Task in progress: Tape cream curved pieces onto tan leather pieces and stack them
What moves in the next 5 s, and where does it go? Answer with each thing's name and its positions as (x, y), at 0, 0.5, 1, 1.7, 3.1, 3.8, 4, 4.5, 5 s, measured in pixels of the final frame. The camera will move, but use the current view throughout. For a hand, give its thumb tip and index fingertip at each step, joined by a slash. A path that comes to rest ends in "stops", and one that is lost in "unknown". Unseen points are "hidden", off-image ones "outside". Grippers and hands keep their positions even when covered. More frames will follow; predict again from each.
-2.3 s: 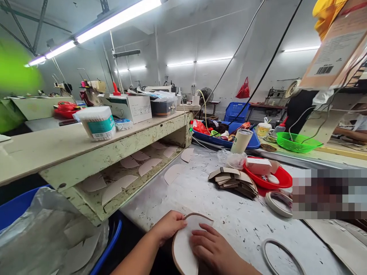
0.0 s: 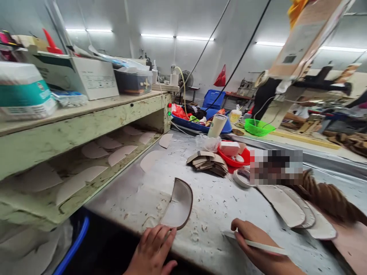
tan leather piece with cream lining: (179, 205) (177, 205) (177, 206) (177, 205) (182, 202) (188, 204) stops
thin white tape roll: (261, 246) (190, 236) (192, 244) (202, 240) (205, 231) (218, 226) (222, 227) (223, 231) (227, 219)
left hand: (170, 254)/(175, 232) (169, 265)/(169, 241) (167, 265)/(169, 240) (179, 266)/(174, 227) (193, 238)/(183, 217) (195, 240)/(190, 220) (196, 241)/(191, 219) (205, 254)/(195, 218) (212, 258)/(201, 218)
right hand: (235, 232)/(232, 234) (173, 228)/(168, 226) (173, 229)/(169, 230) (183, 227)/(182, 227) (186, 214)/(188, 216) (200, 219)/(200, 216) (202, 217)/(202, 218) (203, 218)/(201, 216) (210, 212)/(205, 212)

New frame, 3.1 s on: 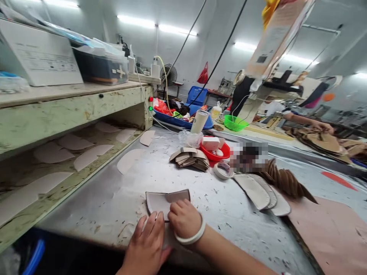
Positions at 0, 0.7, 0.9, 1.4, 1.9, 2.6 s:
tan leather piece with cream lining: (166, 204) (172, 206) (175, 206) (174, 206) (174, 203) (176, 200)
thin white tape roll: (190, 231) (202, 224) (206, 224) (207, 228) (211, 215) (213, 226)
left hand: (178, 241)/(167, 220) (180, 243)/(174, 222) (181, 244)/(175, 222) (190, 255)/(180, 219) (197, 258)/(186, 217) (200, 262)/(187, 221)
right hand: (171, 215)/(172, 218) (185, 219)/(185, 216) (187, 217)/(187, 218) (188, 217)/(186, 215) (194, 211)/(190, 211) (195, 215)/(193, 217)

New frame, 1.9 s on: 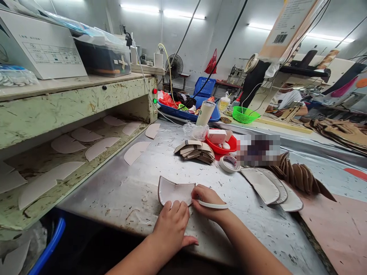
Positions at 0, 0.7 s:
thin white tape roll: (212, 205) (214, 215)

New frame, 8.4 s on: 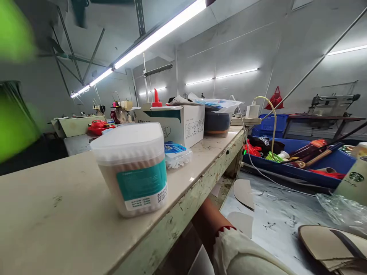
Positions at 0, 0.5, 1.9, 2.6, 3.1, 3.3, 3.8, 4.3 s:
cream curved piece: hidden (237, 256) hidden outside outside outside outside outside

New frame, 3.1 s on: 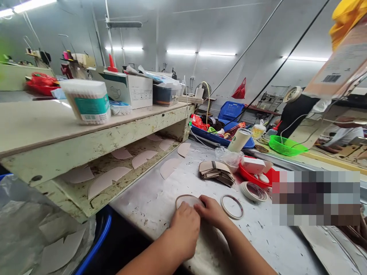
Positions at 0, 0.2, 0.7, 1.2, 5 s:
thin white tape roll: (232, 206) (232, 206) (232, 206) (232, 206) outside
tan leather piece with cream lining: (189, 205) (187, 203) (186, 202) (189, 210) (216, 220)
cream curved piece: (189, 204) (188, 203) (185, 202) (190, 211) (214, 219)
left hand: (196, 243)/(195, 215) (188, 237)/(194, 212) (186, 220)/(189, 215) (190, 235)/(189, 216) (206, 268)/(210, 246)
right hand: (197, 205)/(197, 207) (197, 204)/(197, 205) (195, 213)/(187, 198) (196, 210)/(193, 190) (275, 257)/(259, 249)

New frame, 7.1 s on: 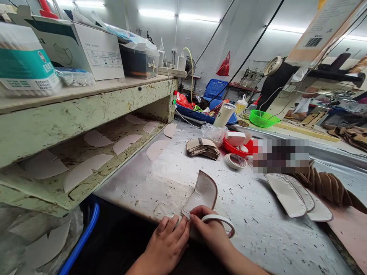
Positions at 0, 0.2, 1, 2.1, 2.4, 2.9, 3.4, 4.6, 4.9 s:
thin white tape roll: (218, 225) (218, 225) (227, 234) (232, 213) (235, 208) (236, 220) (247, 214) (252, 214) (254, 214)
tan leather piece with cream lining: (202, 195) (202, 195) (202, 195) (206, 195) (205, 192) (207, 192) (210, 192) (210, 188) (214, 185)
cream curved piece: (200, 196) (201, 195) (201, 197) (205, 196) (205, 194) (207, 193) (210, 193) (210, 189) (215, 186)
left hand: (189, 242)/(190, 225) (189, 241)/(191, 224) (197, 243)/(195, 215) (221, 256)/(208, 215) (225, 249)/(211, 209) (223, 236)/(213, 210) (228, 238)/(219, 203) (238, 247)/(224, 208) (236, 240)/(223, 207)
right hand: (192, 215)/(191, 218) (191, 214)/(190, 217) (205, 216)/(204, 220) (216, 208)/(212, 209) (217, 203)/(214, 204) (216, 204)/(214, 207) (226, 201)/(225, 203) (231, 204)/(228, 204) (231, 206)/(230, 207)

